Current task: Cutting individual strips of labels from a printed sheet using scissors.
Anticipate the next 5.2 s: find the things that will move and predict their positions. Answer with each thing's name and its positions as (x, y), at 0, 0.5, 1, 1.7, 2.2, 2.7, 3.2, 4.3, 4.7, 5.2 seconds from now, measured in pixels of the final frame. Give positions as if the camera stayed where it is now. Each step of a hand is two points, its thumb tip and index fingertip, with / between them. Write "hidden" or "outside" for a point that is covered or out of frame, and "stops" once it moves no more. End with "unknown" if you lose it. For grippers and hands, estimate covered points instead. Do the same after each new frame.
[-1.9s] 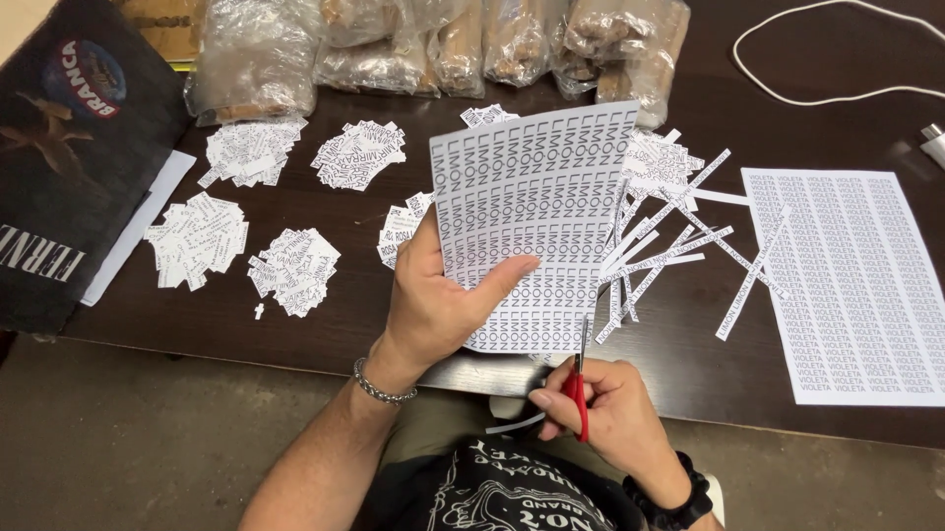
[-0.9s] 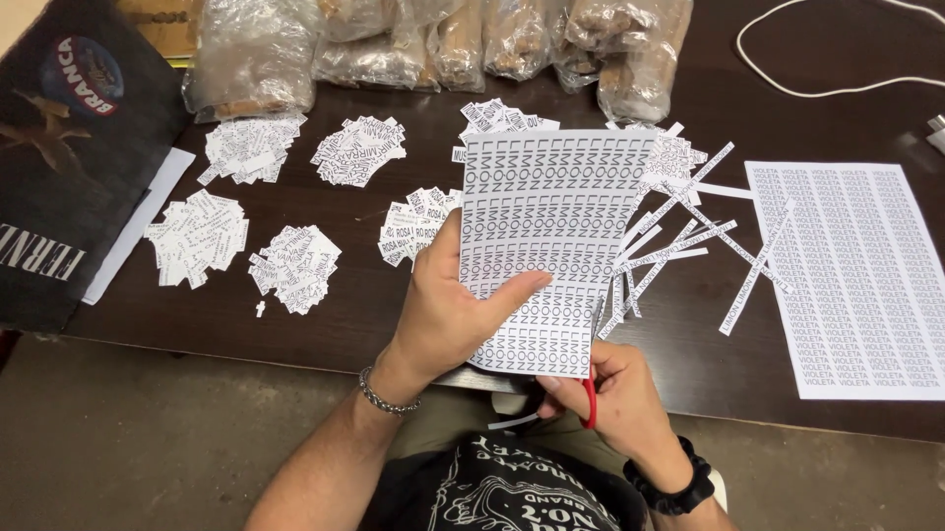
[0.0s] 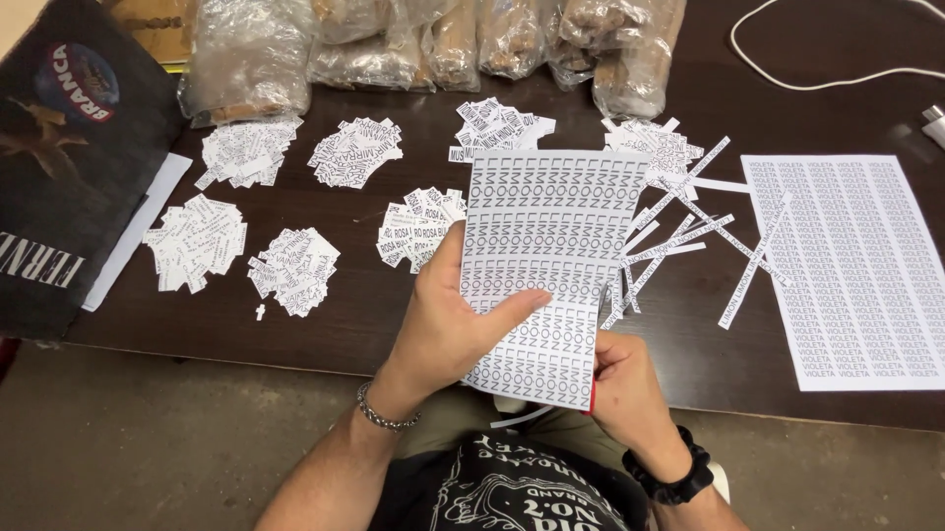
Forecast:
LIMON label sheet: (543, 277) (542, 291) (543, 303) (527, 324) (527, 338) (524, 354) (519, 346) (498, 194) (508, 200) (513, 197)
red-handled scissors: (595, 375) (595, 370) (596, 363) (590, 365) (593, 358) (593, 351) (598, 290) (558, 352) (560, 348) (563, 346)
left hand: (542, 293)/(511, 229) (544, 308)/(472, 231) (544, 322)/(476, 244) (528, 274)/(468, 307) (529, 288)/(456, 311) (519, 294)/(476, 310) (508, 293)/(495, 305) (490, 237)/(464, 198) (496, 243)/(467, 202) (501, 241)/(472, 198)
right hand: (537, 376)/(535, 357) (539, 369)/(543, 357) (541, 357)/(536, 335) (544, 363)/(568, 378) (534, 360)/(544, 346) (527, 357)/(540, 336) (552, 308)/(561, 308) (515, 388)/(517, 370) (518, 374)/(520, 365) (517, 367)/(527, 381)

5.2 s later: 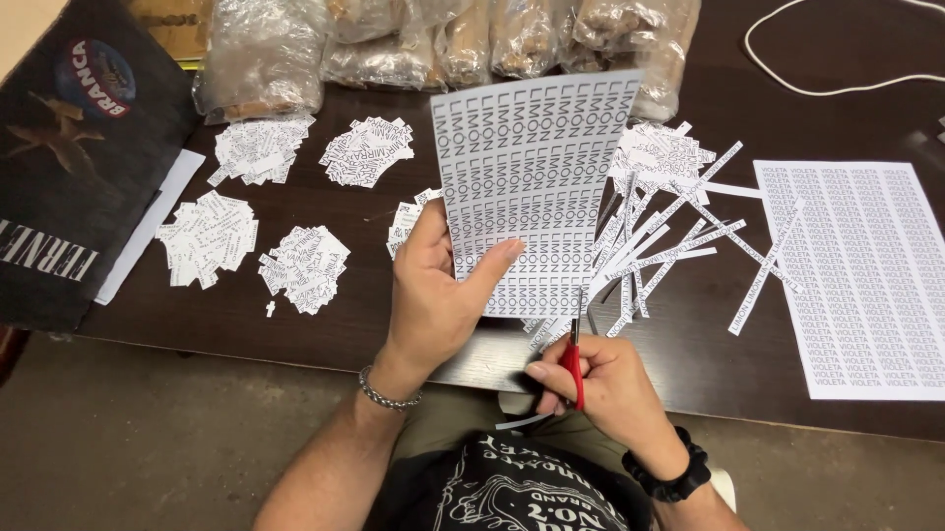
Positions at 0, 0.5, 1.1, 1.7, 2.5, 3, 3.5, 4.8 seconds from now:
LIMON label sheet: (529, 199) (551, 218) (558, 227) (566, 245) (560, 265) (547, 291) (543, 303) (536, 346)
red-handled scissors: (574, 350) (583, 345) (591, 355) (600, 343) (600, 347) (593, 355) (593, 353) (597, 344)
left hand: (516, 243)/(487, 199) (527, 260)/(488, 208) (535, 269)/(498, 217) (541, 282)/(513, 225) (542, 303)/(519, 250) (540, 264)/(521, 291) (538, 273)/(521, 302) (535, 308)/(525, 331)
right hand: (528, 369)/(537, 384) (537, 360)/(538, 374) (541, 356)/(543, 359) (546, 354)/(545, 349) (551, 342)/(543, 324) (539, 364)/(547, 346) (534, 358)/(543, 343) (544, 347)/(555, 338)

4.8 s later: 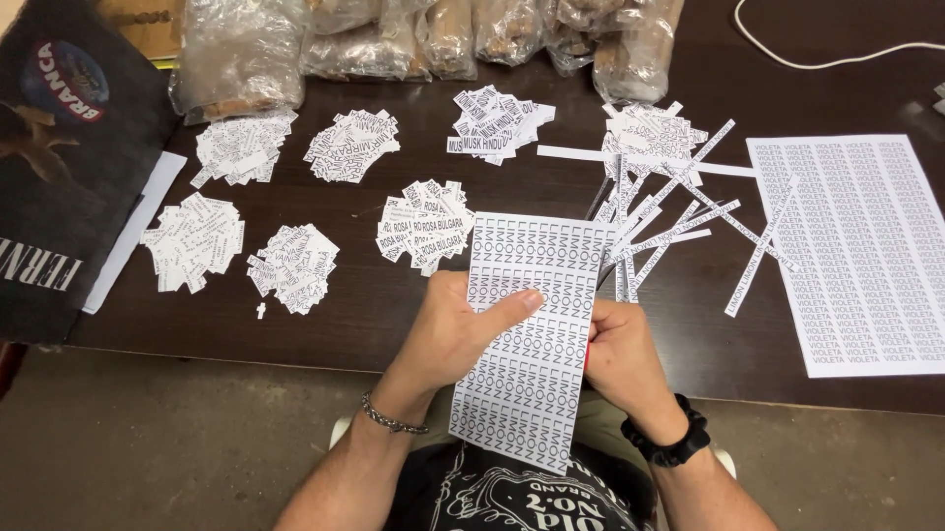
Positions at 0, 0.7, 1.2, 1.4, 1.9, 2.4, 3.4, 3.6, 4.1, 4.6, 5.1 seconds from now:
LIMON label sheet: (529, 338) (523, 321) (558, 262) (497, 216) (513, 183) (512, 178) (521, 181) (536, 193) (541, 193) (545, 203) (545, 218)
red-handled scissors: (591, 333) (612, 273) (658, 286) (619, 306) (565, 336) (563, 337) (567, 337) (572, 333) (575, 332) (575, 340) (581, 334)
left hand: (526, 299)/(517, 323) (525, 287)/(514, 313) (568, 315)/(552, 301) (518, 266)/(496, 247) (517, 257)/(470, 268) (517, 257)/(465, 272) (523, 263)/(474, 270) (528, 271)/(473, 278) (530, 273)/(475, 280) (531, 285)/(489, 275) (526, 293)/(510, 261)
right hand: (538, 338)/(548, 328) (557, 277)/(568, 294) (593, 283)/(608, 271) (570, 323)/(563, 300) (523, 365)/(520, 352) (522, 364)/(521, 352) (522, 357)/(530, 367) (527, 352)/(528, 363) (527, 345)/(533, 364) (529, 341)/(536, 356) (527, 347)/(535, 343)

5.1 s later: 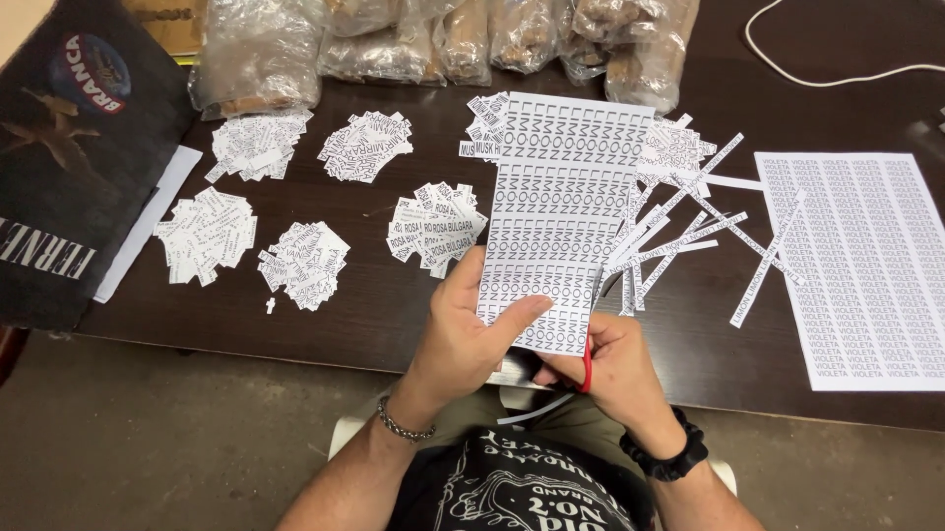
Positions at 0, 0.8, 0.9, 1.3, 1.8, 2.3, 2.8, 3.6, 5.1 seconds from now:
LIMON label sheet: (558, 223) (557, 228) (555, 229) (556, 256) (554, 268) (552, 285) (548, 299) (538, 337) (532, 366)
left hand: (536, 296)/(522, 264) (538, 279)/(532, 274) (539, 264)/(521, 282) (535, 273)/(515, 305) (533, 287)/(526, 309) (535, 301)/(529, 317) (547, 318)/(535, 336) (536, 283)/(517, 306) (537, 305)/(526, 321)

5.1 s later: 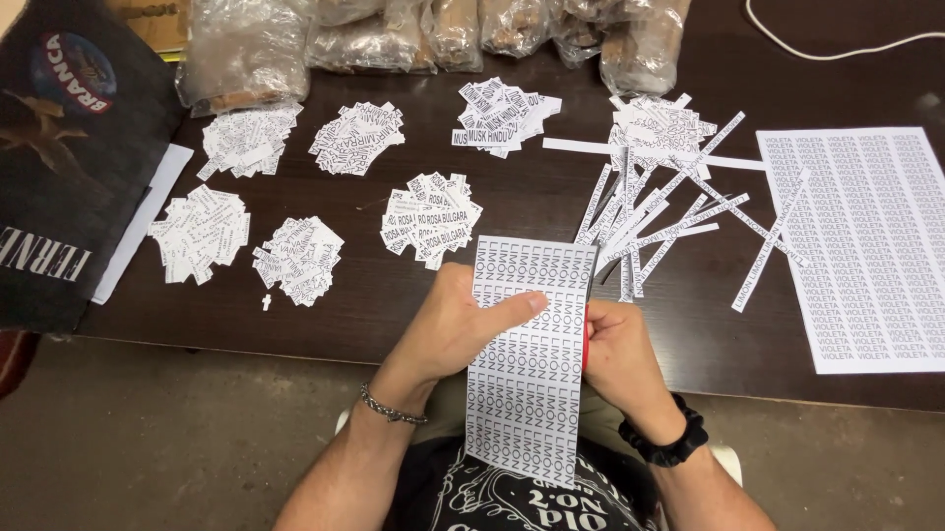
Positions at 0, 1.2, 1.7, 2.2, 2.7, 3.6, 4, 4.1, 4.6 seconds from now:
LIMON label sheet: (527, 357) (482, 197) (494, 223) (499, 220) (499, 186) (527, 192) (529, 206) (529, 209) (532, 227)
red-handled scissors: (588, 313) (558, 344) (556, 341) (561, 338) (558, 334) (566, 330) (571, 338) stops
left hand: (530, 296)/(520, 312) (504, 251)/(505, 252) (513, 255)/(491, 275) (518, 256)/(470, 285) (516, 243)/(475, 226) (524, 263)/(467, 260) (523, 270)/(488, 248) (523, 271)/(488, 247) (523, 285)/(508, 237)
right hand: (527, 330)/(548, 335) (516, 376)/(513, 357) (515, 370)/(513, 355) (515, 363)/(523, 371) (515, 353)/(524, 369) (520, 347)/(528, 365) (523, 346)/(532, 357) (523, 346)/(528, 357) (528, 343)/(527, 346)

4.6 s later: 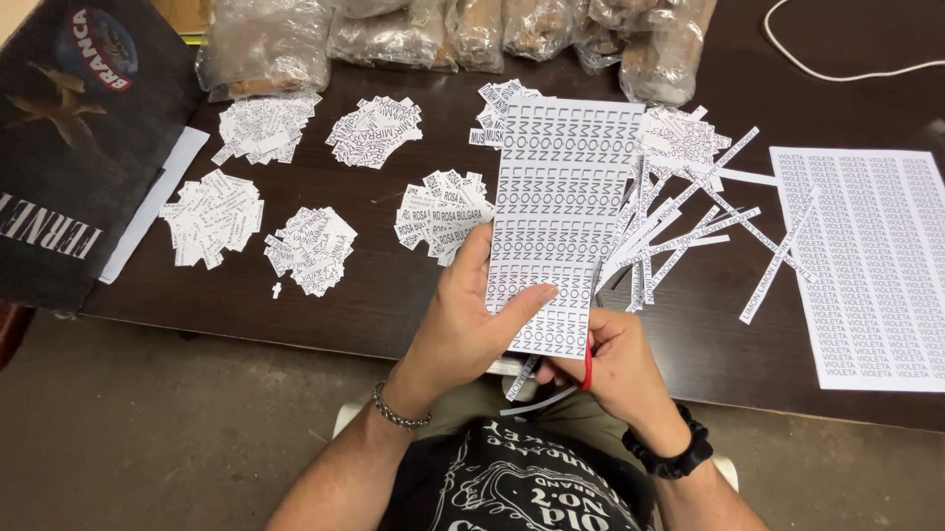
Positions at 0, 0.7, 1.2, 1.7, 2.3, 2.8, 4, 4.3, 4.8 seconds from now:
LIMON label sheet: (558, 226) (545, 246) (544, 269) (543, 294) (535, 312) (527, 319) (536, 338) (533, 337) (553, 272)
red-handled scissors: (589, 345) (585, 362) (585, 352) (590, 343) (585, 332) (579, 349) (587, 335) (588, 293) (655, 275)
left hand: (546, 284)/(532, 235) (546, 257)/(533, 279) (538, 265)/(523, 299) (558, 272)/(550, 294) (527, 301)/(524, 318) (538, 274)/(525, 291) (535, 282)/(521, 301) (534, 272)/(521, 292) (573, 286)/(551, 293)
right hand: (542, 342)/(541, 346) (535, 360)/(538, 348) (528, 358)/(532, 332) (521, 343)/(536, 334) (524, 350)/(546, 346) (532, 355)/(540, 344) (531, 341)/(543, 333) (540, 316)/(557, 318) (582, 274)/(604, 261)

